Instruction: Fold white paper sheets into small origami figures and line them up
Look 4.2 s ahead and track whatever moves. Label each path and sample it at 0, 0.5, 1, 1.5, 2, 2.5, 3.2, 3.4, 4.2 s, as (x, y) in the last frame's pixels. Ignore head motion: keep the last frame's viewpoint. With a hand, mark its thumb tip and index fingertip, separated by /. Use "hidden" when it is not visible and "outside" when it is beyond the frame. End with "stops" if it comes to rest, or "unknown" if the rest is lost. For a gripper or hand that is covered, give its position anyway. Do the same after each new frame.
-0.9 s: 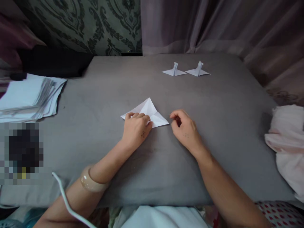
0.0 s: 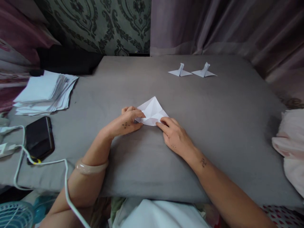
left hand: (142, 125)/(145, 120) (150, 118)/(141, 122) (148, 125)/(149, 125) (151, 125)/(150, 124) (150, 125)/(149, 123) (152, 123)/(149, 123) (148, 124)/(139, 125) (144, 128)/(140, 130) (158, 115)/(157, 115)

